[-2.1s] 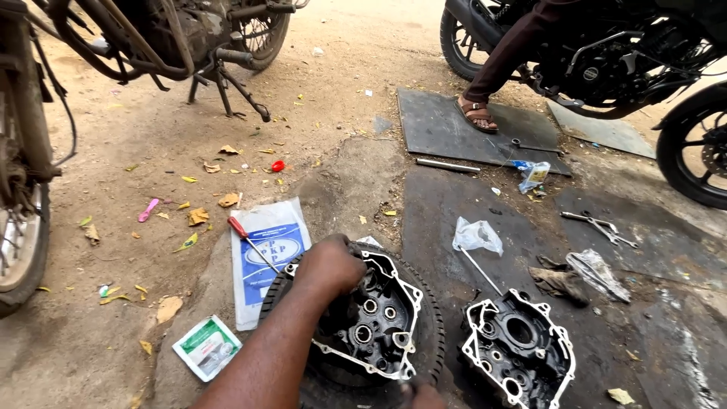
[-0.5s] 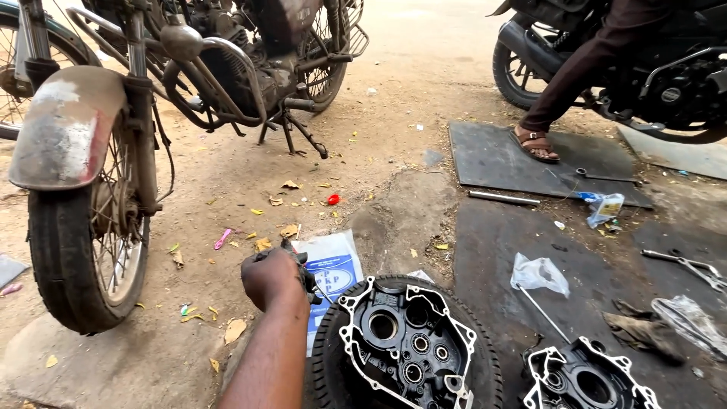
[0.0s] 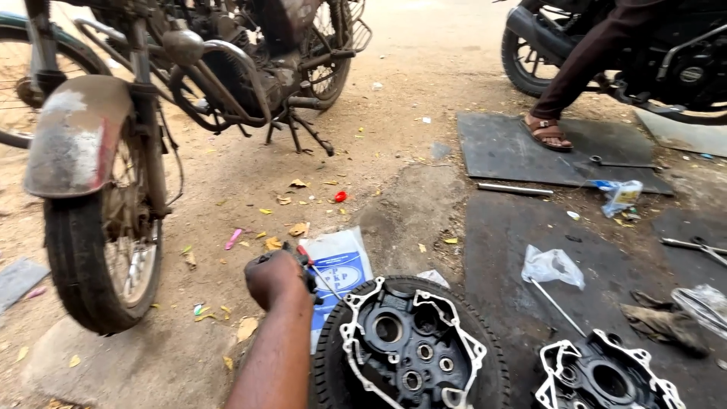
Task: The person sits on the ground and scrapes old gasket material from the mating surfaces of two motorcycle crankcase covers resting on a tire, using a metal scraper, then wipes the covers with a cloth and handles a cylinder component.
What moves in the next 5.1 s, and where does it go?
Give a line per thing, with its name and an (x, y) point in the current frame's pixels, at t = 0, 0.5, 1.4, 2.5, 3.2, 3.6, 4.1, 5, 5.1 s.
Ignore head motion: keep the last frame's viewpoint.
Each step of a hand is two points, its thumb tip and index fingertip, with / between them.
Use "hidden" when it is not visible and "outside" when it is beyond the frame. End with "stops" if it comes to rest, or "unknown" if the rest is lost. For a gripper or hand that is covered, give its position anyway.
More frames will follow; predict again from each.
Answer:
dark greasy rag: (306, 273) (295, 299) (276, 344) stops
deep black crankcase half: (411, 344) (411, 344) (413, 353) outside outside outside outside outside outside
left hand: (275, 259)/(275, 262) (299, 266)/(264, 273) (355, 299)/(340, 300) (493, 389)/outside (449, 369)/(432, 368) (429, 362)/(422, 346) (433, 361)/(423, 337) (440, 364)/(430, 340) (441, 366)/(430, 340)

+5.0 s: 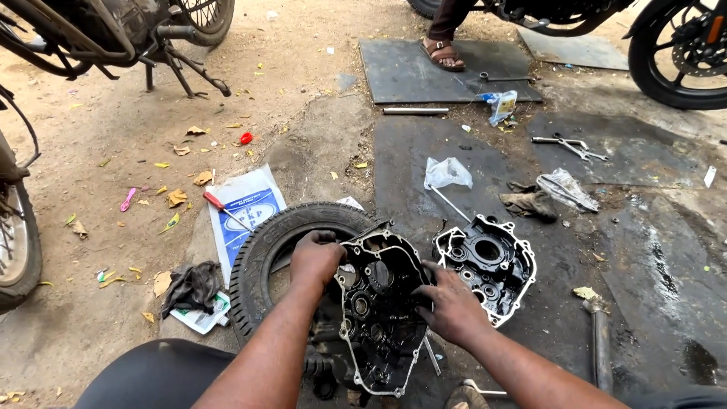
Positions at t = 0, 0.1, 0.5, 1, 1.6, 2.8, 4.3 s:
deep black crankcase half: (381, 312) (380, 313) (384, 311) (382, 310) (384, 311) (381, 296) (377, 299)
right hand: (417, 315)/(415, 299) (415, 314)/(414, 302) (430, 281)/(433, 279) (421, 307)/(417, 295) (433, 303)/(422, 293) (401, 277)/(408, 268) (387, 327)/(386, 305)

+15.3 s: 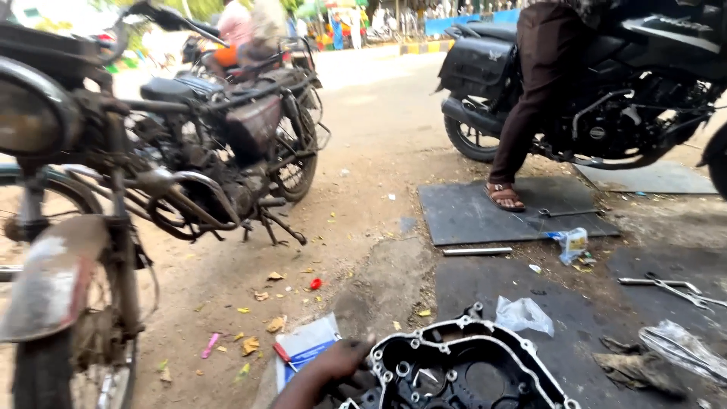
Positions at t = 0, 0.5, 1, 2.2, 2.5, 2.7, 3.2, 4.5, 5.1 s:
deep black crankcase half: (466, 373) (442, 350) (439, 396) outside outside outside outside outside outside
left hand: (375, 342)/(371, 359) (322, 335)/(347, 335) (324, 368)/(324, 341) outside outside outside outside outside outside

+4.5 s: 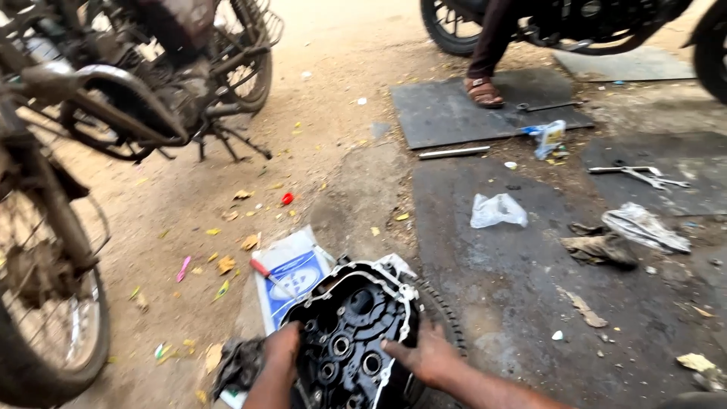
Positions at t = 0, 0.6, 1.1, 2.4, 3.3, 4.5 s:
deep black crankcase half: (350, 335) (347, 330) (344, 330) (384, 339) (405, 343) (402, 338)
black crankcase half with long stud: hidden hidden hidden (318, 366) (340, 366) (356, 325)
left hand: (301, 324)/(306, 331) (287, 336)/(288, 330) (293, 343)/(294, 335) (330, 292)/(342, 311) (356, 288)/(344, 298) (372, 335)/(331, 308)
right hand: (384, 347)/(431, 313) (389, 347)/(427, 312) (397, 344)/(440, 319) (430, 327)/(463, 309) (444, 334)/(470, 293) (427, 375)/(425, 373)

